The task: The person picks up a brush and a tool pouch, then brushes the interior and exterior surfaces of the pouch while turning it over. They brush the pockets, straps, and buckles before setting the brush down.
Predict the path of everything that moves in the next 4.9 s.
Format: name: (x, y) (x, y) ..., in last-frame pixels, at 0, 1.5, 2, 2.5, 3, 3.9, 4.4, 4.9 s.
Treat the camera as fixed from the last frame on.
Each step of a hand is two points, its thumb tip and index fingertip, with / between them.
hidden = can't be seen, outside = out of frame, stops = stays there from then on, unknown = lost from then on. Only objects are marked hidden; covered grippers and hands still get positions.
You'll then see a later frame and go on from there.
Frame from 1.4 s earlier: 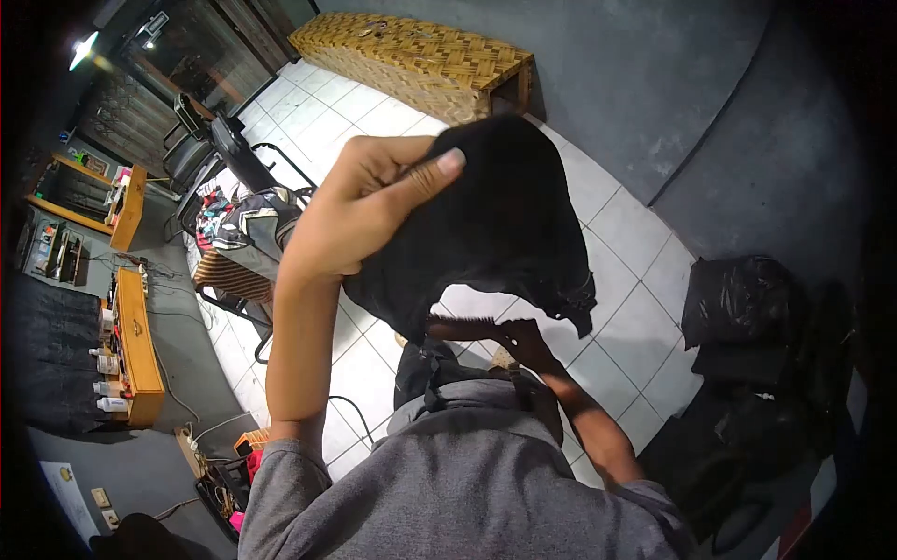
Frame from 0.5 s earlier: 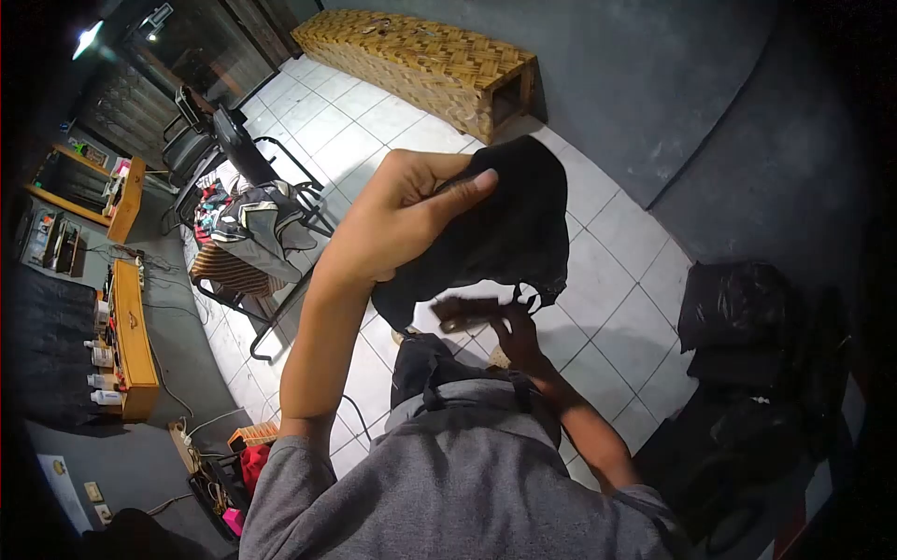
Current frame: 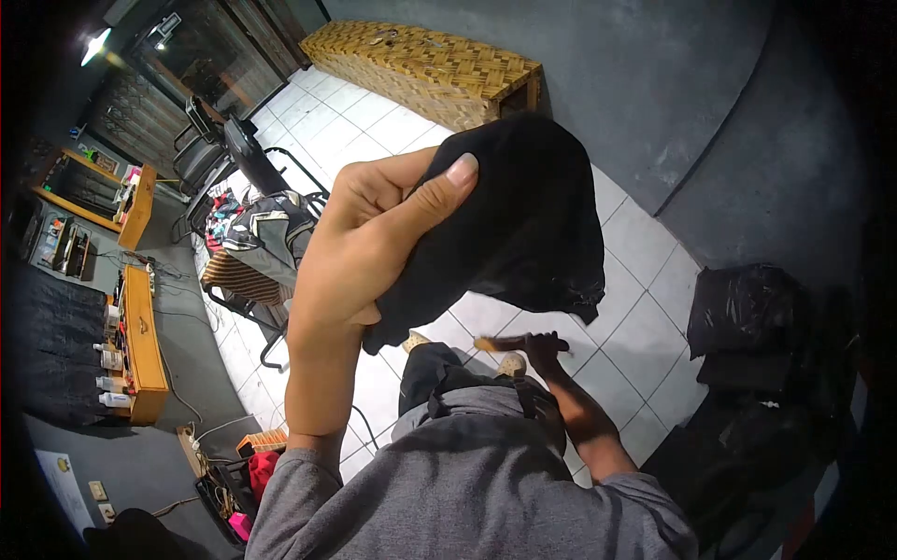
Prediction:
black fabric tool pouch: (502, 224) (502, 202) (481, 210) (499, 221) (464, 257) (440, 264) (434, 250) (469, 258)
wooden hand brush: (513, 343) (484, 267) (483, 276) (472, 268) (460, 261) (447, 244) (464, 319) (461, 261)
left hand: (469, 160)/(496, 174) (466, 139)/(481, 130) (438, 155)/(450, 141) (441, 203)/(450, 155) (435, 207)/(446, 187) (402, 229)/(416, 207) (373, 215)/(387, 196) (415, 231)/(429, 203)
right hand: (517, 339)/(526, 336) (489, 307)/(480, 301) (508, 315)/(499, 319) (481, 338)/(478, 327) (458, 297)/(450, 291) (437, 290)/(434, 281) (478, 352)/(477, 343) (482, 281)/(478, 274)

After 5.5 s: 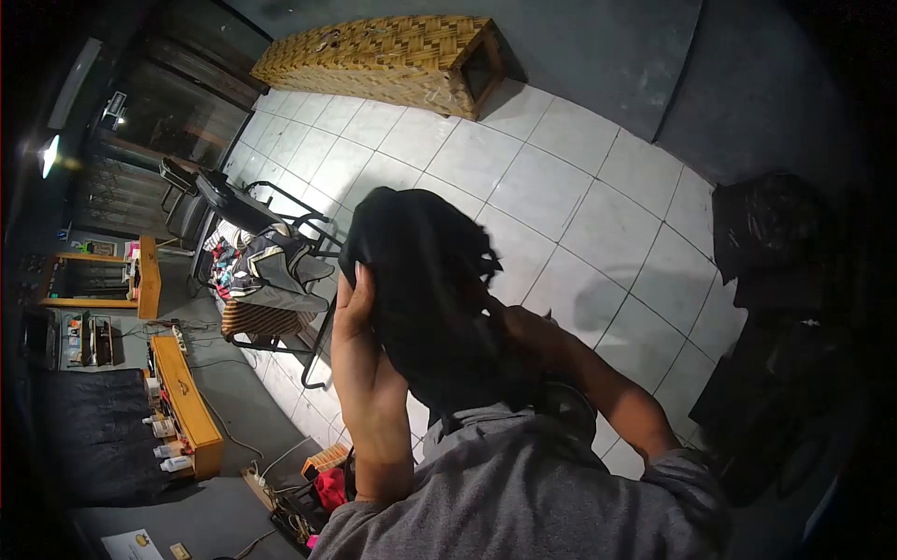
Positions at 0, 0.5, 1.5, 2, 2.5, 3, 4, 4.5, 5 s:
black fabric tool pouch: (423, 297) (381, 307) (375, 309) (376, 299) (370, 304) (353, 296) (364, 296) (348, 303) (327, 298)
wooden hand brush: (442, 268) (432, 280) (459, 297) (475, 307) (440, 285) (450, 292) (384, 332) (483, 339) (445, 377)
left hand: (361, 274)/(368, 240) (324, 309)/(327, 256) (297, 338)/(313, 293) (308, 308)/(310, 270) (281, 316)/(293, 275) (276, 304)/(280, 264) (287, 309)/(273, 279) (249, 323)/(251, 292) (233, 313)/(247, 280)
right hand: (496, 332)/(483, 317) (451, 316)/(445, 309) (450, 301)/(453, 298) (509, 348)/(506, 337) (460, 309)/(452, 303) (477, 339)/(470, 328) (444, 348)/(433, 341) (511, 355)/(503, 350) (488, 382)/(490, 377)

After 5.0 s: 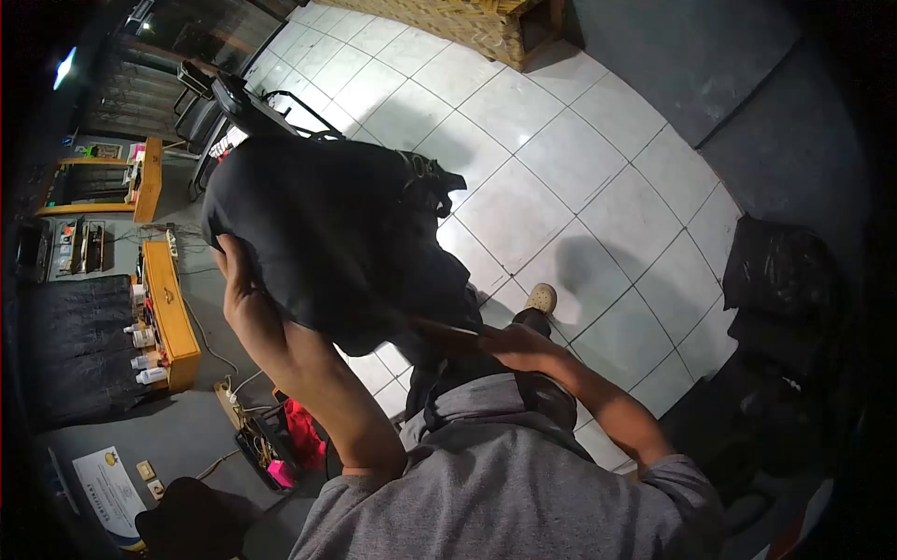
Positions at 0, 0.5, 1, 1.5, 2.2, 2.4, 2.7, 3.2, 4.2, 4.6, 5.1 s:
black fabric tool pouch: (336, 238) (361, 248) (411, 284) (425, 316) (403, 306) (384, 334) (336, 288) (359, 340) (322, 339) (415, 298) (432, 333)
wooden hand brush: (442, 333) (522, 266) (511, 246) (476, 242) (440, 324) (412, 255) (466, 351) (395, 245) (471, 422) (453, 309) (454, 209)
left hand: (221, 245)/(243, 205) (277, 249)/(282, 230) (372, 299)/(362, 279) (399, 313)/(397, 308) (400, 345)/(394, 344) (347, 310)/(351, 311) (312, 321)/(298, 302) (319, 305)/(323, 297) (280, 324)/(261, 306) (408, 352)/(401, 350) (403, 344)/(419, 326)
right hand: (486, 349)/(487, 343) (513, 307)/(512, 323) (470, 290)/(465, 290) (460, 284)/(472, 275) (452, 347)/(470, 348) (418, 307)/(430, 304) (388, 311)/(390, 293) (398, 307)/(411, 311) (385, 331)/(399, 336) (460, 349)/(466, 358) (454, 284)/(468, 273)

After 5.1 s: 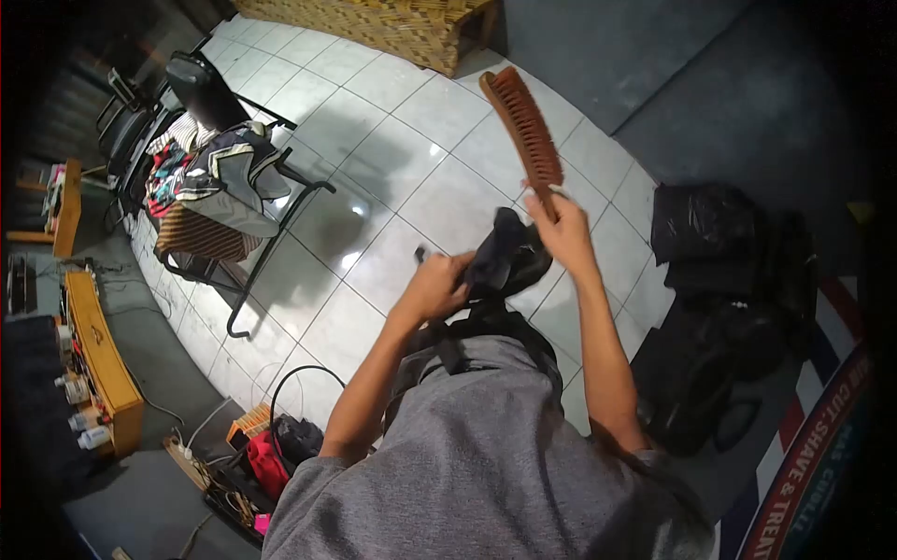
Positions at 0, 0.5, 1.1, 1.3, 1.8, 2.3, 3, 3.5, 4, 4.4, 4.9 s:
black fabric tool pouch: (502, 260) (483, 227) (431, 245) (434, 257) (488, 280) (449, 294) (480, 296) (486, 310) (478, 308) (475, 280) (445, 265)
wooden hand brush: (526, 137) (541, 261) (496, 250) (496, 229) (532, 138) (554, 257) (528, 257) (582, 278) (569, 262) (567, 229) (472, 228)
left hand: (465, 286)/(478, 263) (468, 254)/(482, 226) (405, 257)/(414, 228) (408, 262)/(412, 241) (459, 323)/(465, 321) (372, 227)/(410, 241) (454, 256)/(467, 275) (478, 343)/(493, 339) (439, 316)/(446, 309) (455, 269)/(462, 256) (466, 290)/(473, 264)
right hand: (530, 201)/(532, 196) (527, 256)/(512, 253) (481, 267)/(473, 270) (484, 248)/(466, 247) (506, 224)/(488, 206) (499, 324)/(489, 319) (506, 298)/(501, 312) (545, 307)/(539, 298) (546, 290)/(541, 297) (550, 282)/(556, 269) (467, 288)/(480, 292)

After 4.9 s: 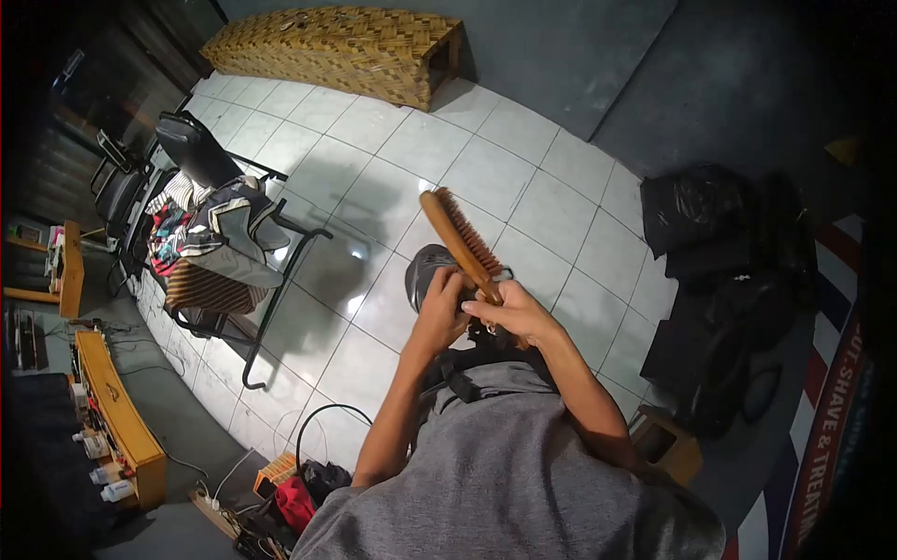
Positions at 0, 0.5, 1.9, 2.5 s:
black fabric tool pouch: (446, 287) (466, 327) (450, 294) (454, 325)
wooden hand brush: (465, 249) (505, 269) (493, 263) (439, 298)
left hand: (468, 308)/(471, 282) (440, 336)/(418, 310) (454, 287)/(428, 259) (432, 297)/(430, 293)
right hand: (469, 305)/(482, 308) (504, 314)/(496, 313) (492, 303)/(493, 297) (484, 321)/(483, 311)

